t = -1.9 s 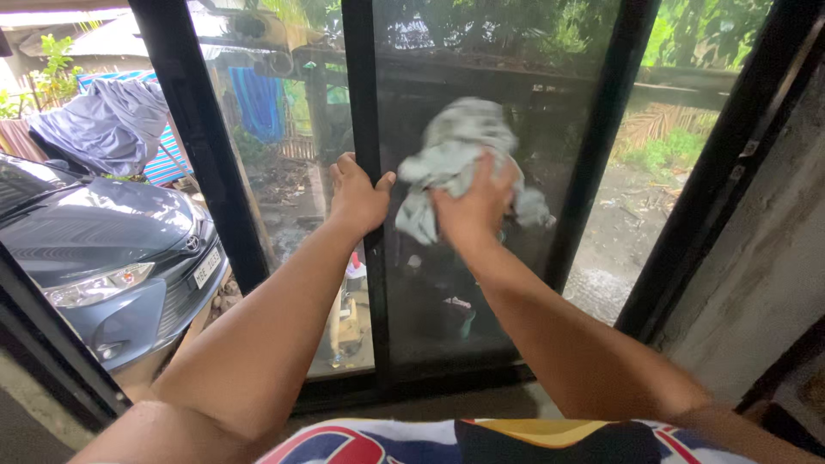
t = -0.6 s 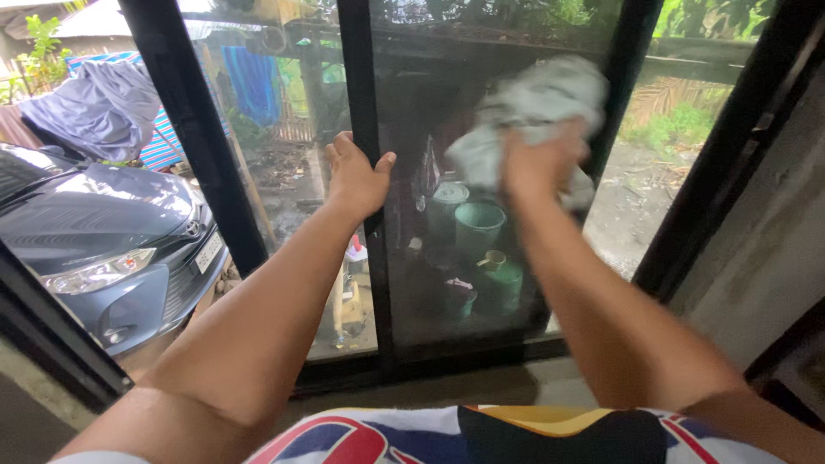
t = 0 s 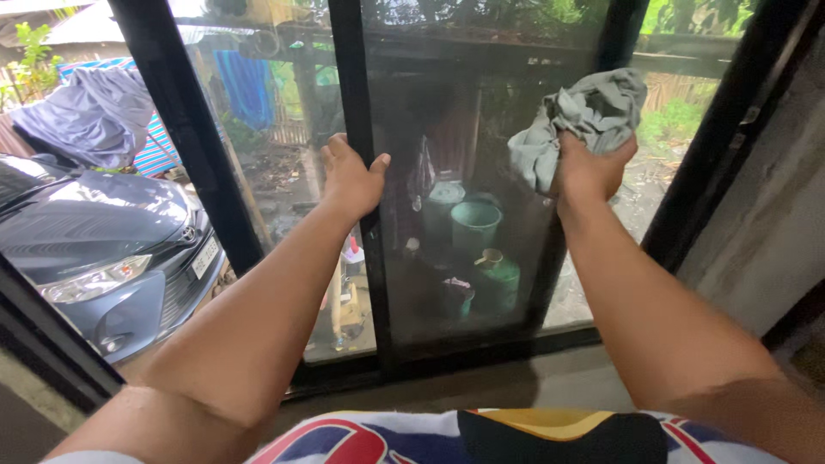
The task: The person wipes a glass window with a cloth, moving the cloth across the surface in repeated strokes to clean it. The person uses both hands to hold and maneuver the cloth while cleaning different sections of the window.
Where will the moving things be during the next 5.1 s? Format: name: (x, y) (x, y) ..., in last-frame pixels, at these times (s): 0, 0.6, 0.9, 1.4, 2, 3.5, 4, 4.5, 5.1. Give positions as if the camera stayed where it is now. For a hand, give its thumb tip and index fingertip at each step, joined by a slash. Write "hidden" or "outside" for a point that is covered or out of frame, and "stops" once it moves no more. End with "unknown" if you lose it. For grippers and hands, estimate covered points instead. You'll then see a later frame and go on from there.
light grey cloth: (580, 122) (465, 144) (542, 154) (511, 157) (460, 143) (436, 142) (517, 147) (546, 129) (461, 142)
right hand: (556, 137)/(627, 124) (452, 194)/(474, 122) (529, 153)/(595, 161) (491, 167)/(549, 127) (444, 198)/(463, 132) (412, 197)/(438, 124) (499, 157)/(566, 120) (520, 147)/(581, 96) (450, 196)/(462, 123)

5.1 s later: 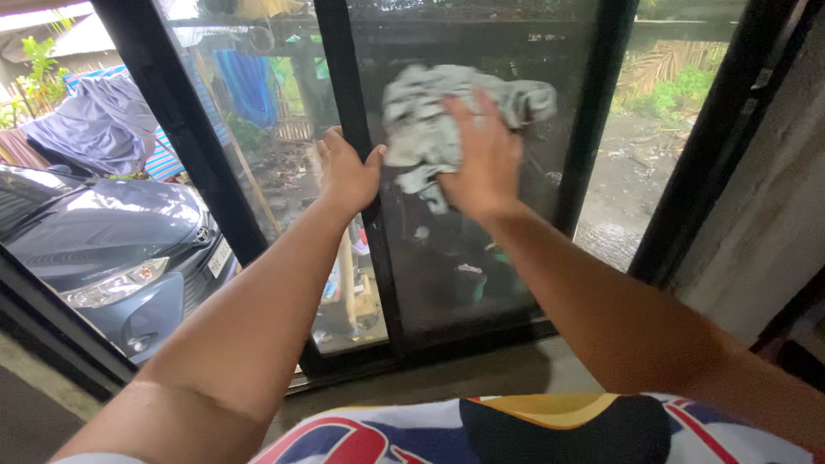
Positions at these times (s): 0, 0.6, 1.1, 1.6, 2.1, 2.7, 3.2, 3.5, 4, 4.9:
light grey cloth: (451, 122) (440, 126) (553, 125) (453, 127) (508, 99) (542, 110) (515, 137) (517, 117) (503, 117) (579, 118)
right hand: (445, 178)/(451, 102) (429, 179)/(446, 103) (527, 142)/(593, 103) (457, 179)/(446, 103) (481, 124)/(533, 55) (521, 130)/(584, 94) (497, 173)/(527, 101) (492, 140)/(547, 86) (486, 166)/(510, 88) (564, 137)/(613, 97)

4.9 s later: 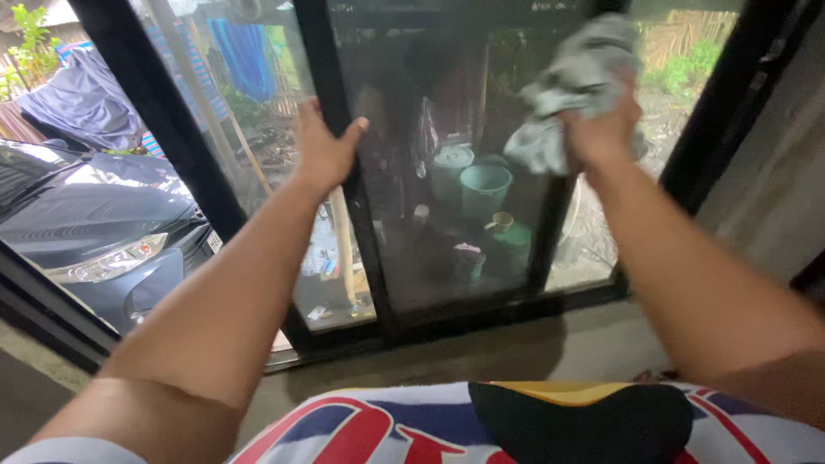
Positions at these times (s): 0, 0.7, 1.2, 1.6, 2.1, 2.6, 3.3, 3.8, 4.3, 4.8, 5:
light grey cloth: (577, 93) (620, 82) (462, 263) (393, 294) (392, 318) (318, 250) (266, 205) (266, 199) (238, 204) (191, 175) (253, 148)
black-framed sliding glass window pane: (264, 131) (264, 131) (264, 131) (264, 131) (264, 131) (298, 209) (321, 203) (326, 199) (304, 203) (262, 206) (243, 207)
left hand: (361, 122)/(317, 99) (304, 199)/(275, 199) (285, 271)/(263, 273) (193, 353)/(174, 361) (186, 337)/(171, 341) (244, 214)/(238, 211) (229, 210)/(265, 208) (226, 206)/(267, 209) (207, 218)/(242, 223) (198, 253)/(166, 232) (174, 230)/(147, 214)
right hand: (562, 113)/(614, 70) (646, 111)/(631, 122) (489, 246)/(471, 259) (430, 286)/(415, 292) (414, 314)/(395, 310) (339, 239)/(327, 237) (252, 237)/(294, 185) (252, 222)/(295, 183) (226, 225)/(269, 186) (213, 213)/(195, 155) (253, 185)/(265, 128)

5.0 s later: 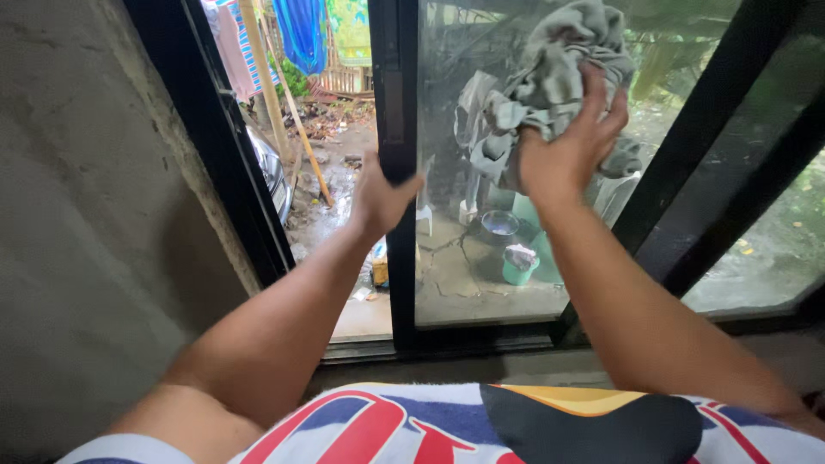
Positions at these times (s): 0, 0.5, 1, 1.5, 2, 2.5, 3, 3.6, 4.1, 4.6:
light grey cloth: (557, 93) (478, 113) (450, 119) (486, 76) (456, 147) (462, 200) (453, 176) (446, 188) (453, 185) (476, 130)
black-framed sliding glass window pane: (535, 155) (528, 159) (527, 149) (509, 140) (512, 140) (520, 136) (529, 124) (519, 134) stops
left hand: (422, 174)/(388, 155) (410, 125)/(391, 122) (393, 137)/(384, 123) (389, 119)/(378, 122) (389, 114)/(375, 114) (389, 119)/(371, 122) (396, 114)/(370, 109) (387, 118)/(374, 117) (388, 116)/(374, 118) (388, 115)/(379, 112)
right hand: (530, 135)/(591, 70) (464, 165)/(466, 96) (419, 186)/(422, 122) (451, 136)/(458, 65) (443, 203)/(427, 143) (453, 242)/(432, 191) (436, 237)/(417, 176) (439, 240)/(414, 187) (429, 228)/(422, 168) (453, 199)/(450, 123)

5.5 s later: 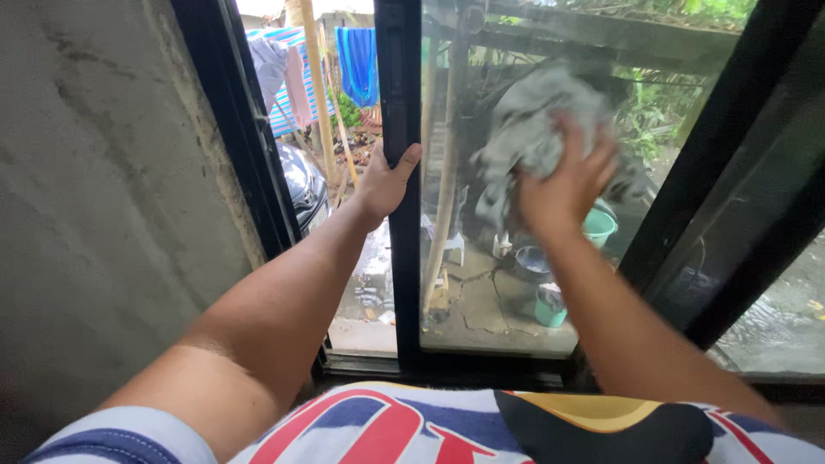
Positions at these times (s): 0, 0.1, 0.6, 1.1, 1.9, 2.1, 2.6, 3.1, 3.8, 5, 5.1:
light grey cloth: (548, 139) (561, 136) (612, 185) (606, 191) (593, 188) (612, 192) (620, 196) (619, 203) (462, 193) (483, 176) (474, 173)
black-framed sliding glass window pane: (544, 170) (544, 172) (547, 172) (544, 172) (549, 176) (549, 175) (551, 180) (558, 178) (553, 176) (538, 176) (538, 176)
left hand: (418, 147)/(411, 142) (419, 147)/(407, 140) (426, 145)/(409, 143) (430, 142)/(413, 144) (432, 148)/(420, 150) (431, 146)/(421, 149) (434, 148)/(421, 146) (436, 149)/(424, 144) (427, 152)/(417, 147) (487, 259)/(443, 192) (490, 245)/(436, 191)
right hand: (520, 175)/(551, 120) (530, 165)/(570, 114) (609, 186)/(669, 205) (598, 189)/(663, 195) (588, 190)/(641, 175) (603, 197)/(666, 182) (604, 200)/(671, 186) (607, 212)/(665, 187) (449, 206)/(502, 178) (471, 172)/(522, 170) (472, 176)/(511, 164)

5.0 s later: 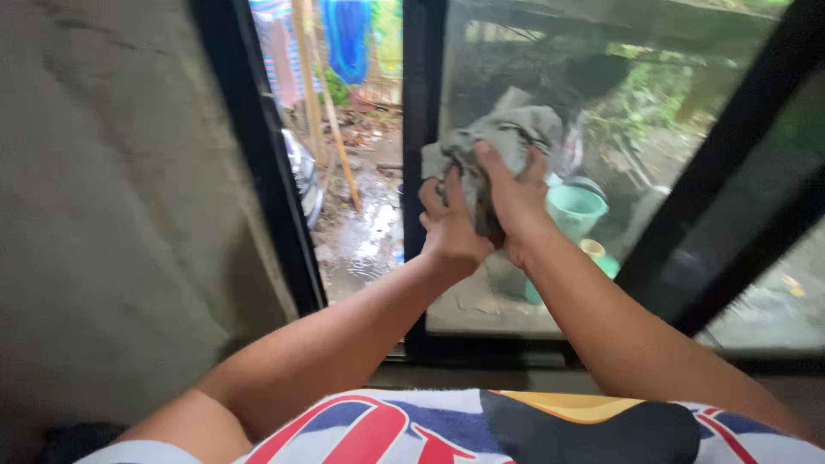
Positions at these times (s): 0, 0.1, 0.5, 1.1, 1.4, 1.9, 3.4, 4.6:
light grey cloth: (492, 155) (482, 151) (509, 147) (510, 137) (467, 159) (429, 152) (435, 173) (415, 162)
left hand: (496, 241)/(450, 173) (498, 226)/(441, 172) (539, 178)/(453, 174) (533, 162)/(451, 174) (488, 159)/(428, 217) (451, 152)/(404, 207) (447, 162)/(464, 172) (433, 156)/(408, 203)
right hand: (483, 150)/(532, 147) (484, 154)/(521, 142) (575, 166)/(566, 163) (641, 131)/(636, 102) (638, 138)/(626, 122) (644, 142)/(630, 129) (642, 149)/(625, 139) (637, 149)/(619, 140)

